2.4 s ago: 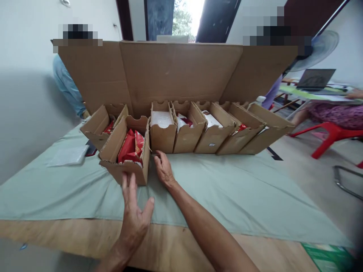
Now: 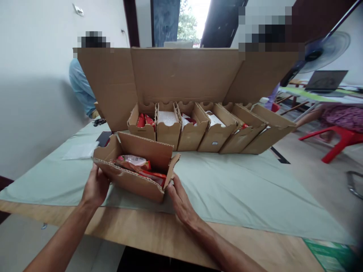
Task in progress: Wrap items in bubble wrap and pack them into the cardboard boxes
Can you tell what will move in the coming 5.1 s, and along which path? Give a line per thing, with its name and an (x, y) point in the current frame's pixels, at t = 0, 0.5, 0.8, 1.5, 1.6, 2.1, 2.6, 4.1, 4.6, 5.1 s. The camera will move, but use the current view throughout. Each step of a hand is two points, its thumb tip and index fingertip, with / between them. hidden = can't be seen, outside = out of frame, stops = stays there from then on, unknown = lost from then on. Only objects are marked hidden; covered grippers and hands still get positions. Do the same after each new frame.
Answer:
cardboard box with red and white snack packets: (136, 168) (171, 150) stops
bubble wrap sheet: (80, 151) (80, 151) (88, 149) (121, 173) (136, 181) (177, 223) (173, 238) (170, 215) (172, 215) (176, 213)
left hand: (99, 157)/(114, 155) (134, 152)/(139, 150) (98, 153)/(94, 149) (112, 169)/(114, 170) (128, 175)/(133, 173) (150, 208)/(158, 205) (162, 218)/(155, 225) (122, 249)/(124, 252) (170, 228)/(171, 202) (163, 219)/(170, 196)
right hand: (168, 181)/(165, 168) (198, 160)/(190, 157) (193, 164)/(189, 162) (209, 164)/(207, 160) (209, 177)/(206, 169) (205, 231)/(205, 232) (213, 244)/(212, 223) (200, 195)/(203, 179) (180, 212)/(178, 194) (189, 206)/(184, 191)

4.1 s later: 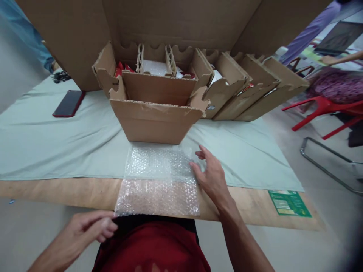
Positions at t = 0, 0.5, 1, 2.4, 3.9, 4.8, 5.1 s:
bubble wrap sheet: (159, 181) (163, 179) (167, 171) (165, 177) (166, 182) (161, 172) (158, 169)
left hand: (108, 214)/(114, 214) (159, 191)/(161, 169) (152, 184)/(160, 164) (132, 205)/(145, 187) (133, 161)/(129, 162) (149, 199)/(157, 192) (153, 188)/(156, 173)
right hand: (192, 161)/(197, 145) (170, 177)/(169, 160) (180, 172)/(175, 158) (198, 206)/(192, 205) (190, 198)/(188, 177) (182, 215)/(178, 186) (171, 201)/(161, 190)

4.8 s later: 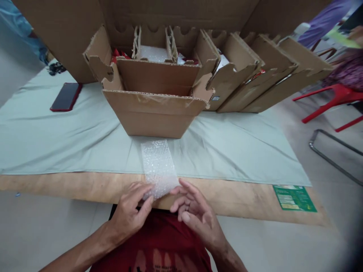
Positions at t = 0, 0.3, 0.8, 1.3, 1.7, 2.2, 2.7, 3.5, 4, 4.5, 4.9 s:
cardboard box with red and white snack packets: (157, 100) (157, 100) (157, 100) (157, 100) (157, 100) (157, 100) (157, 100) (158, 101) (159, 101) (158, 103) (171, 132)
bubble wrap sheet: (159, 168) (159, 164) (160, 167) (157, 168) (158, 164) (157, 173) (170, 194) (180, 100) (137, 81) (85, 59) (85, 59)
left hand: (149, 194)/(156, 187) (153, 183)/(155, 168) (151, 189)/(157, 184) (149, 182)/(151, 173) (143, 170)/(142, 160) (157, 180)/(159, 174) (167, 199)/(168, 200) (130, 117)/(138, 108) (130, 117)/(135, 105) unknown
right hand: (182, 211)/(178, 181) (171, 196)/(161, 185) (169, 184)/(162, 180) (169, 178)/(161, 174) (167, 172)/(161, 165) (167, 185)/(166, 170) (176, 191)/(174, 192) (183, 83)/(183, 85) (179, 98)/(178, 102) (194, 125)/(202, 101) (195, 153)/(195, 138)

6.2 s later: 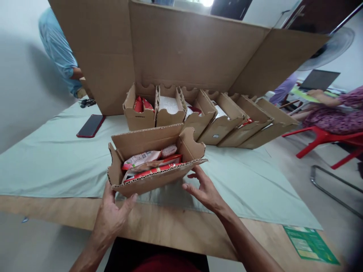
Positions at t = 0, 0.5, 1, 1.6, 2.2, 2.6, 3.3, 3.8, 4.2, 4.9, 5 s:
cardboard box with red and white snack packets: (154, 162) (84, 170) (91, 142) (112, 112) stops
smartphone in a red case: (91, 126) (91, 126) (91, 126) (91, 126) (90, 125) (92, 151) (104, 160) (104, 160) (103, 160) (87, 157) (86, 157)
left hand: (136, 190)/(122, 173) (119, 219)/(88, 204) (117, 184)/(91, 170) (126, 146)/(113, 131) (99, 130)/(88, 124) (91, 163)/(78, 151) (105, 167)/(92, 153) (105, 167)/(91, 153) (103, 170)/(86, 154) (90, 167)/(66, 150) (90, 167)/(65, 151)
right hand: (181, 182)/(182, 161) (127, 146)/(125, 131) (124, 150)/(123, 141) (132, 150)/(128, 147) stops

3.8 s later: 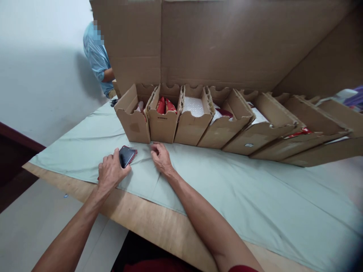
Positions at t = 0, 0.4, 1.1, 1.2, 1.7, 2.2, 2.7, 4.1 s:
smartphone in a red case: (126, 157) (124, 157) (111, 153) (111, 153) (113, 132) (118, 132) (124, 132) hidden
left hand: (126, 163)/(116, 149) (124, 166)/(112, 150) (114, 162)/(97, 145) (114, 162)/(96, 145) (117, 139)/(102, 128) (124, 120)/(120, 120) (155, 167)/(152, 155) unknown
right hand: (152, 152)/(148, 148) (152, 152)/(149, 148) (152, 151)/(149, 148) (153, 151)/(149, 148) (153, 152)/(149, 148) (153, 153)/(149, 149) (152, 156)/(149, 153) outside/(358, 160)

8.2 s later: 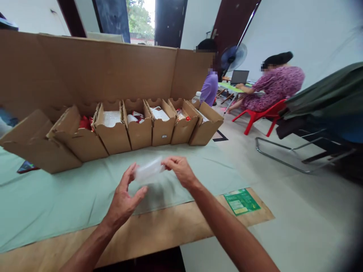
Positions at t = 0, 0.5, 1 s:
bubble wrap sheet: (149, 170) (114, 195) (113, 201)
left hand: (142, 184)/(135, 166) (108, 182)/(108, 184) (105, 201)/(108, 188)
right hand: (164, 160)/(163, 166) (184, 116)/(180, 117) unknown

